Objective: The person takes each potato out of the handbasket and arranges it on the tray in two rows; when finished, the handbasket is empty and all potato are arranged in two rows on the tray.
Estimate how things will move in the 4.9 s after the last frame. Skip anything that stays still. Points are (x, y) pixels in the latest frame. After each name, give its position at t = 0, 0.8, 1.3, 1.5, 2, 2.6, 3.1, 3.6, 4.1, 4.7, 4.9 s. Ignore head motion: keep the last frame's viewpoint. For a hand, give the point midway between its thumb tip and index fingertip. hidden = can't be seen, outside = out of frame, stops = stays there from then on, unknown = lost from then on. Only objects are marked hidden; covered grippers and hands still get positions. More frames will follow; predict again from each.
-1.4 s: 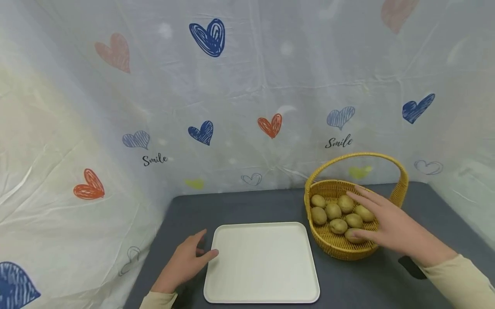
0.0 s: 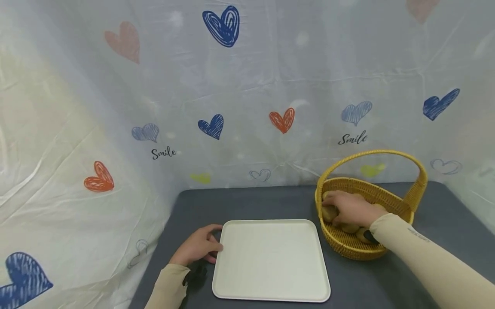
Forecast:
round yellow-brown potato: (329, 213) (330, 208) (334, 214) (325, 221) (264, 228) (236, 235) stops
right hand: (325, 217) (326, 208) (329, 215) (319, 222) (259, 230) (231, 236) (229, 237) (230, 235) (243, 230) (338, 216) (352, 202)

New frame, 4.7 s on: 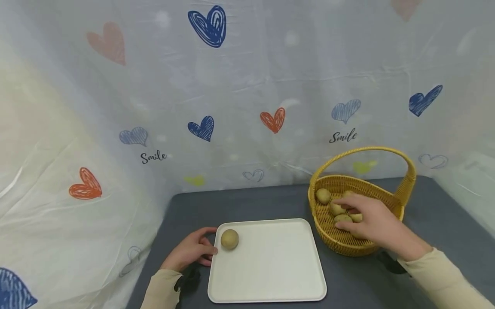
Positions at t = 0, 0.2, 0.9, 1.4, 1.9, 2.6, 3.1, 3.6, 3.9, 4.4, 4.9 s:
oval yellow-brown potato: (349, 197) (349, 197) (349, 199) (348, 197) (348, 199) (343, 203) (297, 229) (258, 237) (256, 237) stops
right hand: (331, 214) (345, 199) (345, 196) (345, 198) (343, 199) (337, 206) (291, 232) (254, 239) (251, 239) stops

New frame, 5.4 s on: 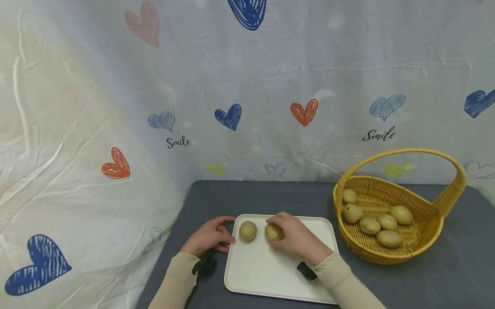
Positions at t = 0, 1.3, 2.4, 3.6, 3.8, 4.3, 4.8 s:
round yellow-brown potato with a dark spot: (352, 213) (352, 213) (354, 213) (358, 211) (360, 211) (330, 225) (300, 232)
right hand: (268, 234) (332, 237) (351, 211) (353, 208) (355, 209) (327, 225) (297, 231)

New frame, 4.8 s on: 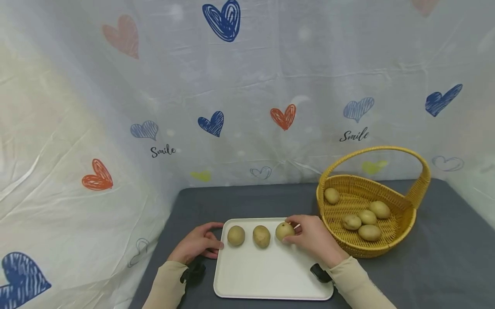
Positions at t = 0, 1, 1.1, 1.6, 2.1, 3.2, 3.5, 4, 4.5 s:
right hand: (282, 231) (282, 233) (281, 232) (282, 231) (282, 229) (284, 230) (287, 228) (360, 219) (378, 210)

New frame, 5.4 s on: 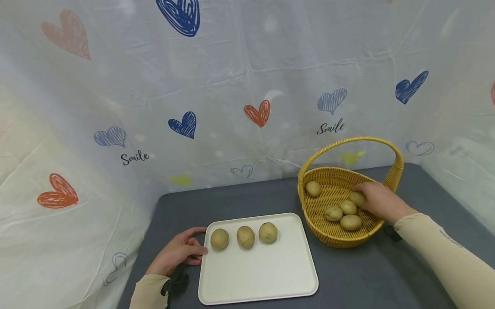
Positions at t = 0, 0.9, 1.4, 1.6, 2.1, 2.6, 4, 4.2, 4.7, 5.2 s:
oval yellow-brown potato: (359, 198) (323, 209) (291, 221) (287, 224) (285, 228) stops
right hand: (352, 197) (318, 210) (286, 224) (284, 227) (285, 230) (287, 229) (287, 232) (304, 223) (334, 194) (317, 188)

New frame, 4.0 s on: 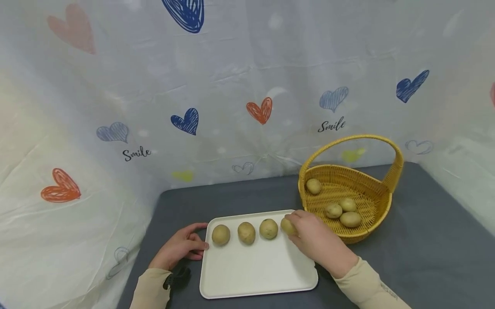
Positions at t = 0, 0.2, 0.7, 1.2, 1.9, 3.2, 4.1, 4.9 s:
round yellow-brown potato: (313, 186) (313, 186) (313, 186) (313, 186) (313, 186) (238, 259) (214, 273) (214, 271)
right hand: (288, 229) (305, 220) (335, 191) (318, 186) (311, 187) (237, 261) (211, 275) (212, 274)

